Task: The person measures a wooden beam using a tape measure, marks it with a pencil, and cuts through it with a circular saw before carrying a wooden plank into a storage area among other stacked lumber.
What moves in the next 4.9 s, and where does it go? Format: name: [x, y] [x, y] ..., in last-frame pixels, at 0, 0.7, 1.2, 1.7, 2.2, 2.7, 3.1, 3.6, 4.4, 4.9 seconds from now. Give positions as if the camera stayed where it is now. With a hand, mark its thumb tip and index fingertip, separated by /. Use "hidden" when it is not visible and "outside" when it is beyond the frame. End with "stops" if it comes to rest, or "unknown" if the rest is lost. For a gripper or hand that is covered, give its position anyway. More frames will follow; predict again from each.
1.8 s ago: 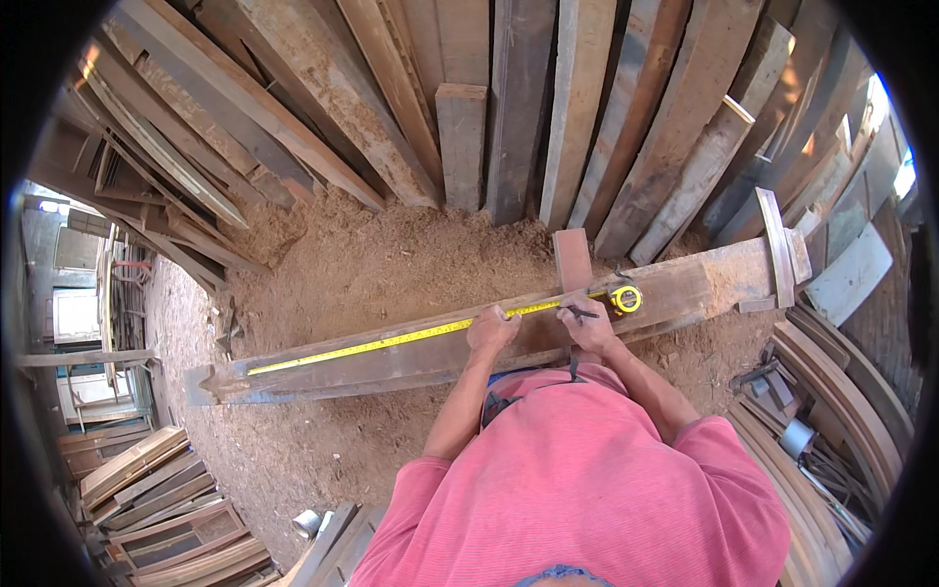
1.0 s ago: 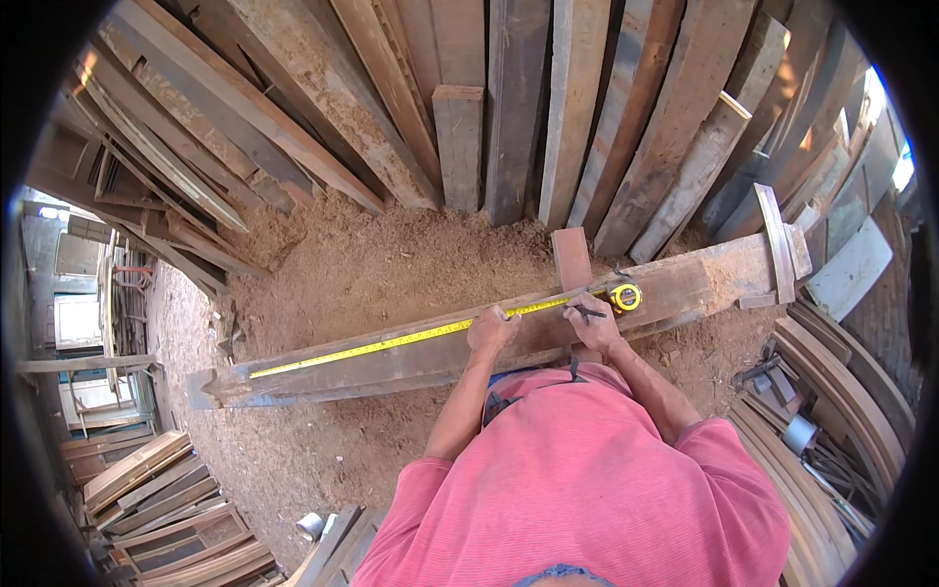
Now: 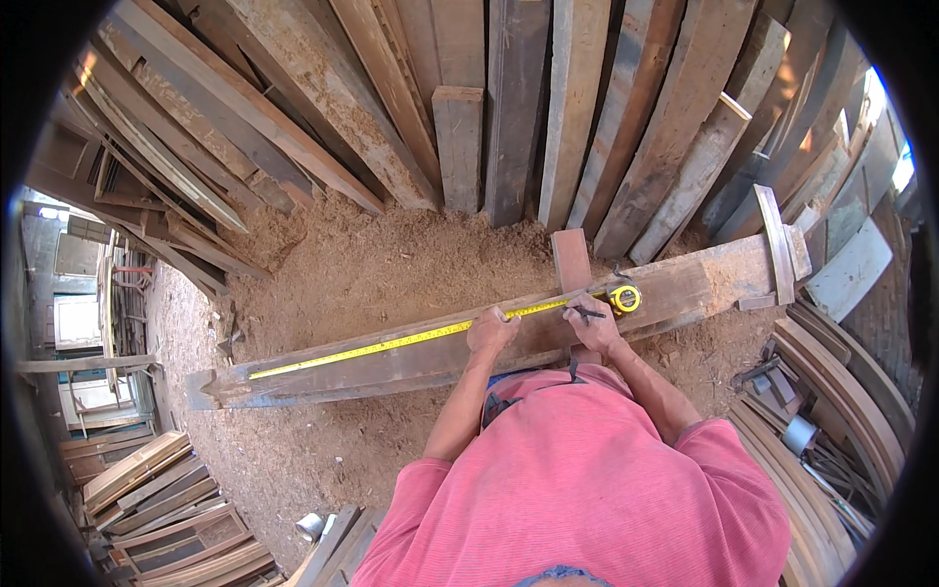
yellow tape measure: [625, 299] [625, 299] [625, 299] [625, 299] [625, 299] [625, 299] [625, 299] [625, 299] [621, 299] [599, 339]
dark pencil: [587, 313] [589, 311] [583, 310] [569, 313] [592, 312] [601, 315] [593, 311] [613, 306] [629, 279] hidden
left hand: [518, 320]/[504, 326] [519, 320]/[505, 326] [518, 319]/[505, 324] [516, 319]/[503, 324] [518, 320]/[504, 326] [516, 319]/[503, 326] [517, 319]/[504, 326] [514, 317]/[501, 326] [517, 317]/[504, 324] [477, 312]/[466, 313]
right hand: [570, 312]/[571, 308] [570, 312]/[572, 308] [565, 310]/[567, 307] [552, 315]/[553, 311] [572, 314]/[570, 313] [581, 312]/[581, 310] [575, 310]/[577, 306] [595, 309]/[589, 307] [613, 309]/[618, 275] [595, 350]/[595, 330]

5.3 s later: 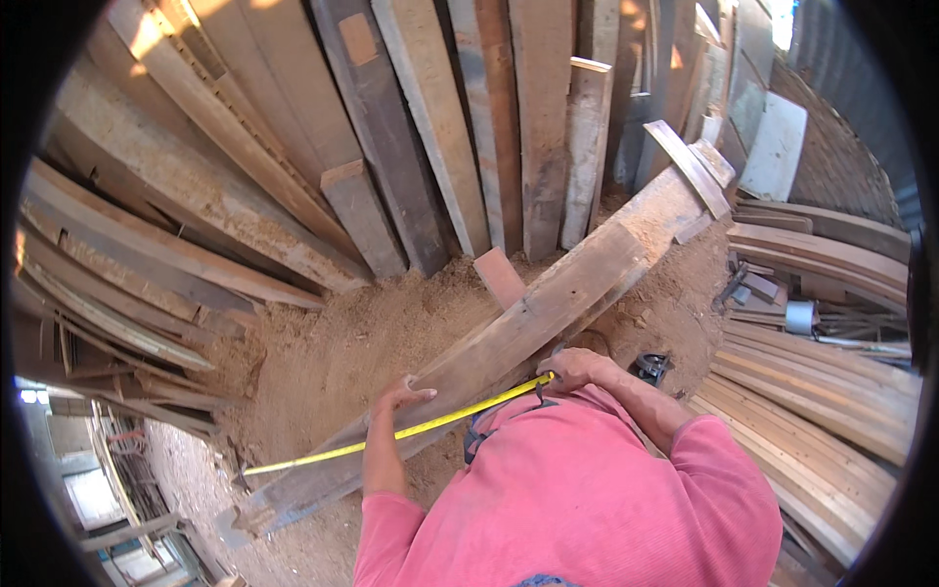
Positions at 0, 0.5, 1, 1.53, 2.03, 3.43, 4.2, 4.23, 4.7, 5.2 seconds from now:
yellow tape measure: [553, 376] [593, 388] [607, 379] [587, 355] [584, 348] [508, 375] [411, 399] [414, 395] [552, 297] [552, 288]
dark pencil: hidden hidden [615, 368] [592, 338] [592, 332] hidden hidden hidden hidden [550, 271]
long wooden beam: [467, 373] [462, 378] [480, 386] [477, 388] [472, 373] [472, 364] stops
left hand: [434, 397]/[415, 377] [436, 407]/[421, 377] [450, 427]/[424, 392] [451, 429]/[428, 394] [441, 405]/[428, 369] [327, 474]/[323, 474] [430, 438]/[391, 425] [429, 439]/[391, 425] [423, 434]/[381, 426] [481, 377]/[453, 357]
right hand: [550, 391]/[542, 375] [587, 399]/[579, 388] [598, 368]/[599, 370] [572, 331]/[586, 341] [574, 329]/[581, 330] [511, 387]/[501, 380] [411, 408]/[402, 400] [419, 402]/[409, 394] [551, 306]/[535, 292] [552, 302]/[540, 284]

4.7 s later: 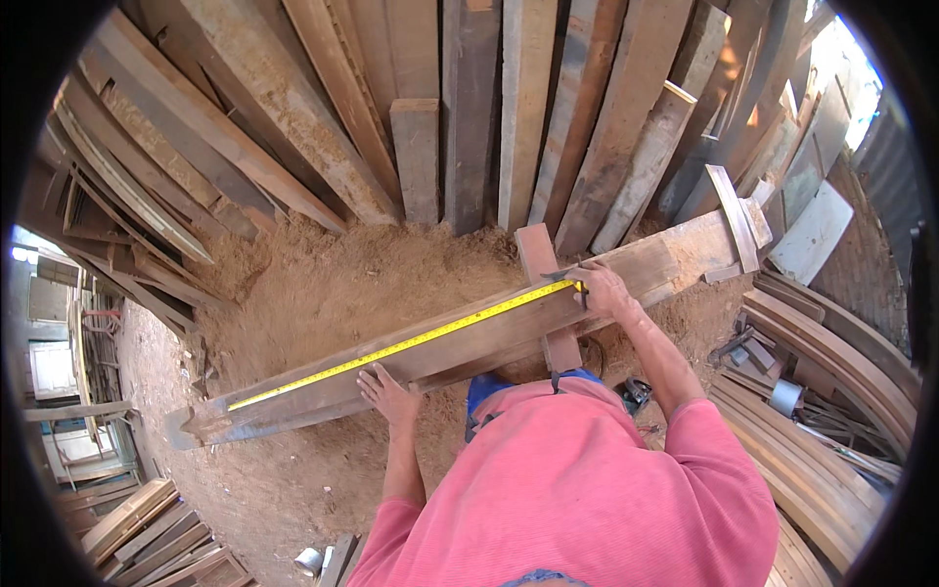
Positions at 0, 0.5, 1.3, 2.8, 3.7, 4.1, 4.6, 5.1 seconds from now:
yellow tape measure: [582, 288] [587, 277] [585, 275] [557, 366] [717, 274] [710, 248] stops
dark pencil: hidden [592, 260] [585, 291] hidden hidden hidden [736, 247] [724, 243]
long wooden beam: [474, 333] [474, 333] [474, 333] [462, 334] [477, 346] [478, 357] [493, 350] [503, 343]
left hand: [411, 384]/[373, 364] [489, 343]/[469, 316] [491, 344]/[472, 315] [461, 328]/[445, 304] [511, 322]/[488, 315] [503, 330]/[494, 316] stops
right hand: [579, 295]/[568, 277] [583, 291]/[577, 270] [574, 297]/[572, 287] [546, 377]/[539, 362] [707, 274]/[720, 273] [704, 256]/[714, 249] [726, 257]/[727, 254] [727, 265]/[729, 267]

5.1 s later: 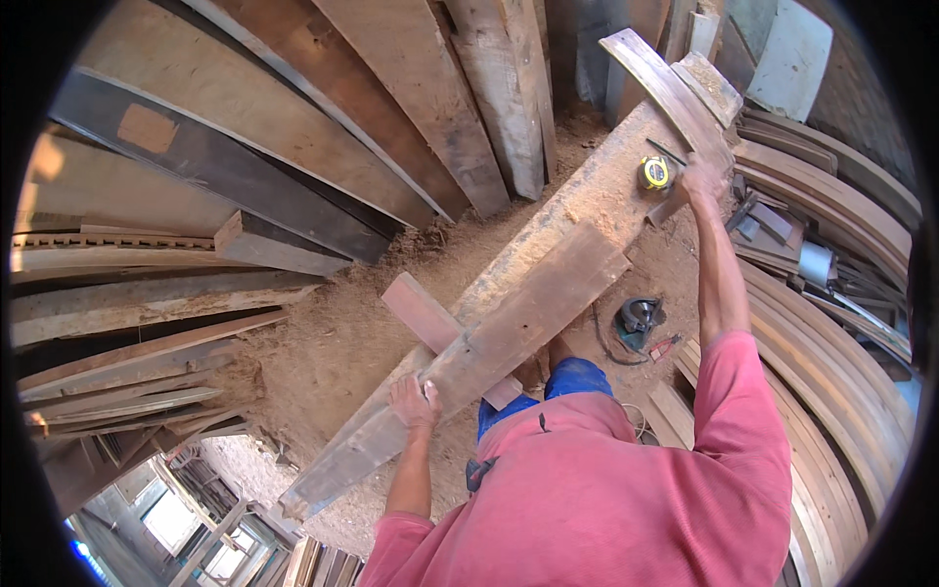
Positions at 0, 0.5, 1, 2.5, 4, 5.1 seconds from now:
long wooden beam: [446, 382] [424, 390] stops
wooden T-square saw guide: [671, 97] [683, 107] [798, 180] [430, 317] [422, 340] [411, 344]
teal circular saw: [637, 321] [637, 321] [637, 321] [637, 321] [637, 321] [629, 343]
left hand: [431, 385]/[418, 374] [431, 383]/[419, 372] [431, 369]/[415, 357] [459, 414]/[462, 390] [437, 421]/[443, 396] [432, 433]/[434, 410]
right hand: [686, 168]/[689, 167] [710, 181]/[709, 186] [778, 276]/[768, 269] [479, 365]/[479, 357] [584, 380]/[591, 382] [627, 348]/[631, 333]

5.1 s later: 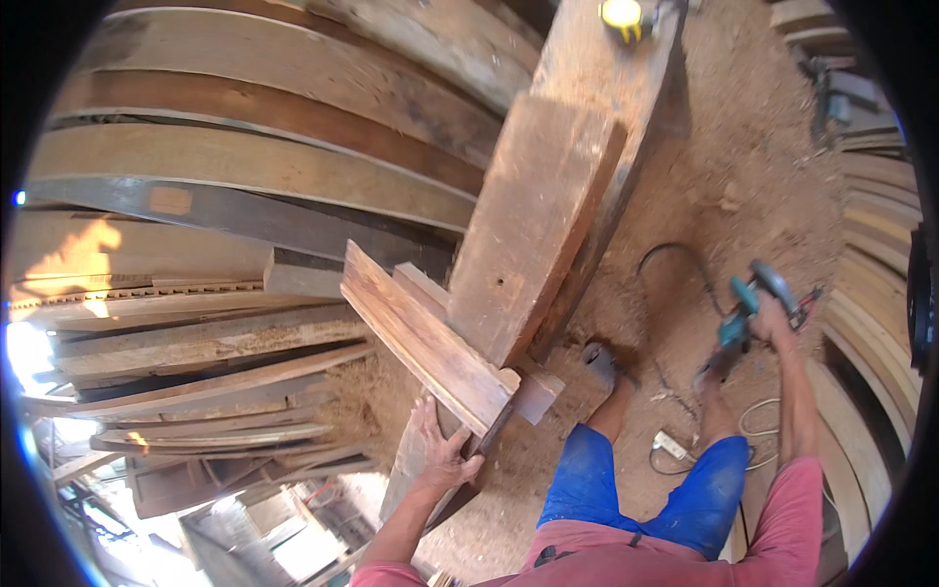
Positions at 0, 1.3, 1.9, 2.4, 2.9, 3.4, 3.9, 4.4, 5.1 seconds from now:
wooden T-square saw guide: [428, 345] [430, 316] [428, 317] [423, 317] [420, 315] [415, 312] [410, 306] [403, 305] [400, 300]
teal circular saw: [754, 308] [568, 479] [530, 469] [499, 460] [490, 444] [473, 429] [446, 411] [426, 399] [406, 365]
left hand: [479, 457]/[474, 427] [505, 425]/[496, 390] [504, 429]/[449, 382] [505, 434]/[451, 385] [507, 434]/[455, 386] stops
right hand: [753, 316]/[756, 295] [576, 524]/[592, 486] [539, 515]/[548, 468] [515, 499]/[519, 466] [510, 491]/[516, 463] [495, 478]/[501, 453] [469, 458]/[471, 433] [442, 442]/[446, 418] [414, 400]/[417, 376]

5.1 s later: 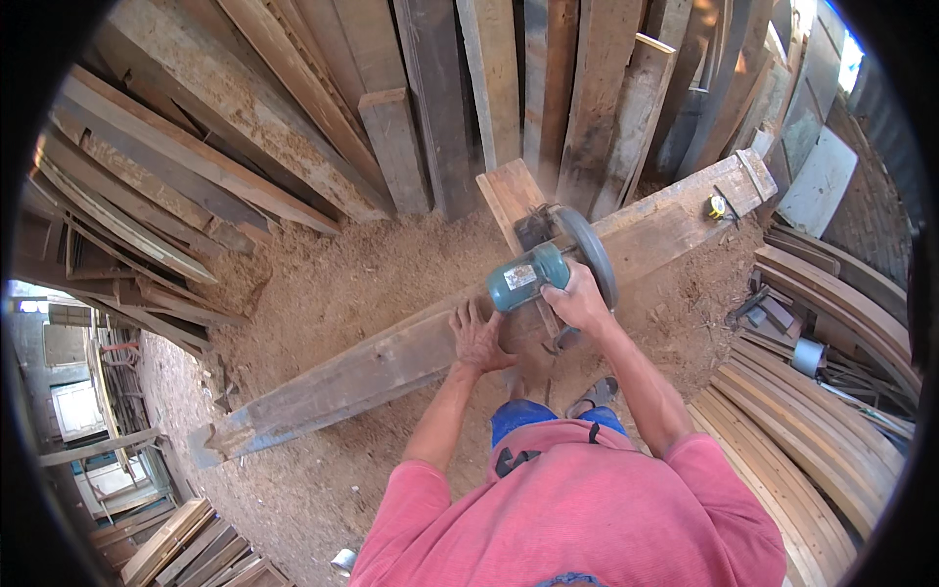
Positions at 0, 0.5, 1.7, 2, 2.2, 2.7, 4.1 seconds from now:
wooden T-square saw guide: [521, 220] [515, 216] [538, 254] [399, 303] [308, 366] [241, 437] [246, 423]
teal circular saw: [550, 263] [531, 221] [700, 397] [676, 412] [667, 398] [626, 378] [638, 437]
left hand: [514, 358]/[500, 305] [516, 359]/[504, 303] [499, 347]/[497, 319] [409, 378]/[406, 380] [356, 416]/[361, 421] [274, 452]/[283, 455] [432, 371]/[447, 313]
right hand: [548, 287]/[549, 274] [526, 238]/[529, 226] [699, 390]/[700, 390] [665, 403]/[666, 405] [641, 390]/[641, 393] [604, 376]/[605, 381] [626, 434]/[627, 439]

